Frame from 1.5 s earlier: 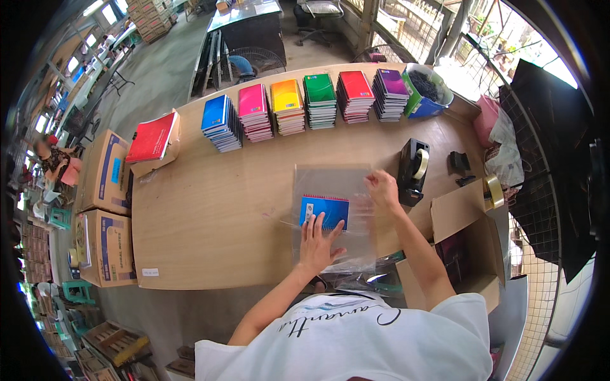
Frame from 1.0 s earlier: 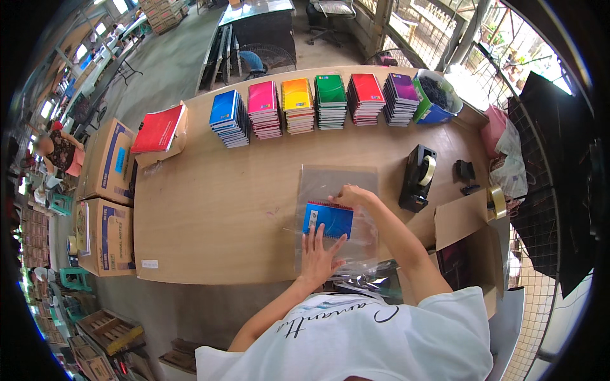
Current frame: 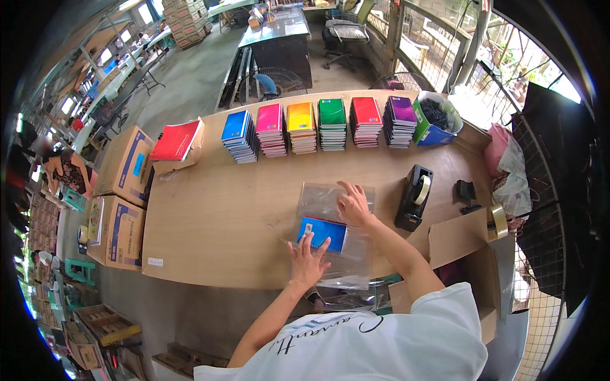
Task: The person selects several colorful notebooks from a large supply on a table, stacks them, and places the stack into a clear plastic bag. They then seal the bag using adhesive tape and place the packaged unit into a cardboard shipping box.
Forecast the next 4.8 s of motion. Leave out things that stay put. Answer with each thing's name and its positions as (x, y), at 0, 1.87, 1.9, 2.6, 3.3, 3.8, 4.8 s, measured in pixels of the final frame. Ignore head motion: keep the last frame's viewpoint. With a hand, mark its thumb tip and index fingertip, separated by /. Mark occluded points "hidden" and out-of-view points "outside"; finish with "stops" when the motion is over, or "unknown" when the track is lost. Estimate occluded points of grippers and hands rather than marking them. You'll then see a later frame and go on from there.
stack of spiral notebooks with blue cover: (322, 234) (322, 234) (322, 234) (322, 234) (322, 234) (322, 234) (335, 240)
left hand: (329, 264)/(330, 240) (326, 257)/(318, 235) (319, 257)/(313, 237) (317, 244)/(321, 232) (315, 244)/(320, 232) (319, 245)/(321, 230) (339, 268)/(314, 234)
right hand: (338, 204)/(339, 199) (325, 244)/(326, 231) (325, 246)/(326, 231) (375, 256)/(376, 248) (413, 227)/(409, 229) (331, 236)/(356, 209) (330, 255)/(348, 225)

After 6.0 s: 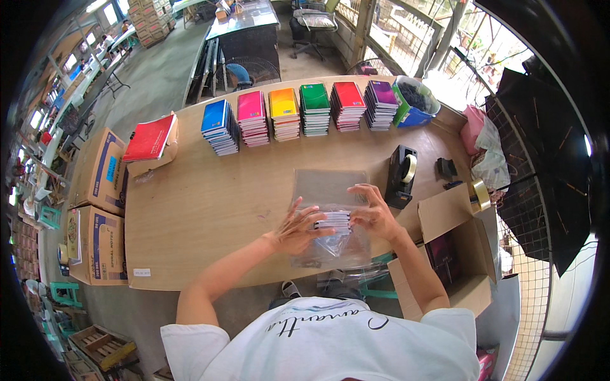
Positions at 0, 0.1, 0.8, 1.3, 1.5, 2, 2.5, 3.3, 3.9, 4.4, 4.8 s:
clear plastic wrapper: (332, 229) (333, 230) (334, 231) (336, 233) (337, 235) (334, 230) (334, 229) (335, 231) (337, 232) (349, 218) (335, 226)
left hand: (311, 241)/(334, 233) (307, 243)/(334, 232) (302, 241)/(335, 232) (332, 245)/(342, 230) (333, 252)/(333, 231) (337, 227)/(330, 226) (331, 231)/(328, 207) (332, 229)/(331, 226) (335, 232)/(331, 215) (325, 239)/(321, 200) (317, 236)/(322, 213)
right hand: (354, 224)/(352, 217) (353, 225)/(347, 215) (353, 224)/(348, 220) (334, 227)/(341, 180) (335, 225)/(341, 180) (345, 217)/(353, 181) (338, 223)/(333, 201) (402, 205)/(399, 209) (343, 231)/(344, 243) (346, 235)/(344, 215) (349, 244)/(348, 210)

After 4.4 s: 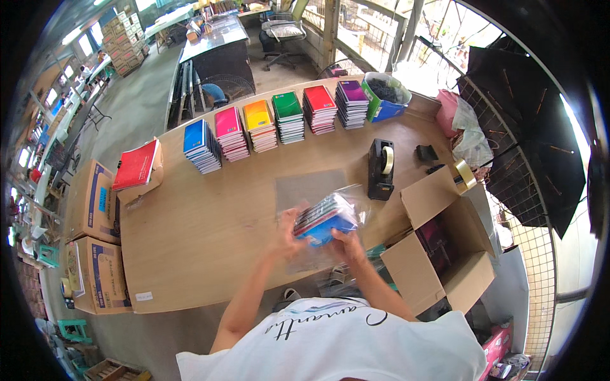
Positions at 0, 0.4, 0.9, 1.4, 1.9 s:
stack of spiral notebooks with blue cover: (325, 220) (318, 228) stops
clear plastic wrapper: (334, 215) (321, 225) (319, 225) (319, 230) (319, 231)
left hand: (314, 239)/(303, 201) (305, 237)/(305, 214) (302, 233)/(290, 195) (312, 244)/(288, 226) (299, 248)/(320, 231)
right hand: (332, 232)/(329, 213) (337, 240)/(330, 207) (346, 240)/(357, 188) (345, 250)/(334, 215) (324, 219)/(315, 217)

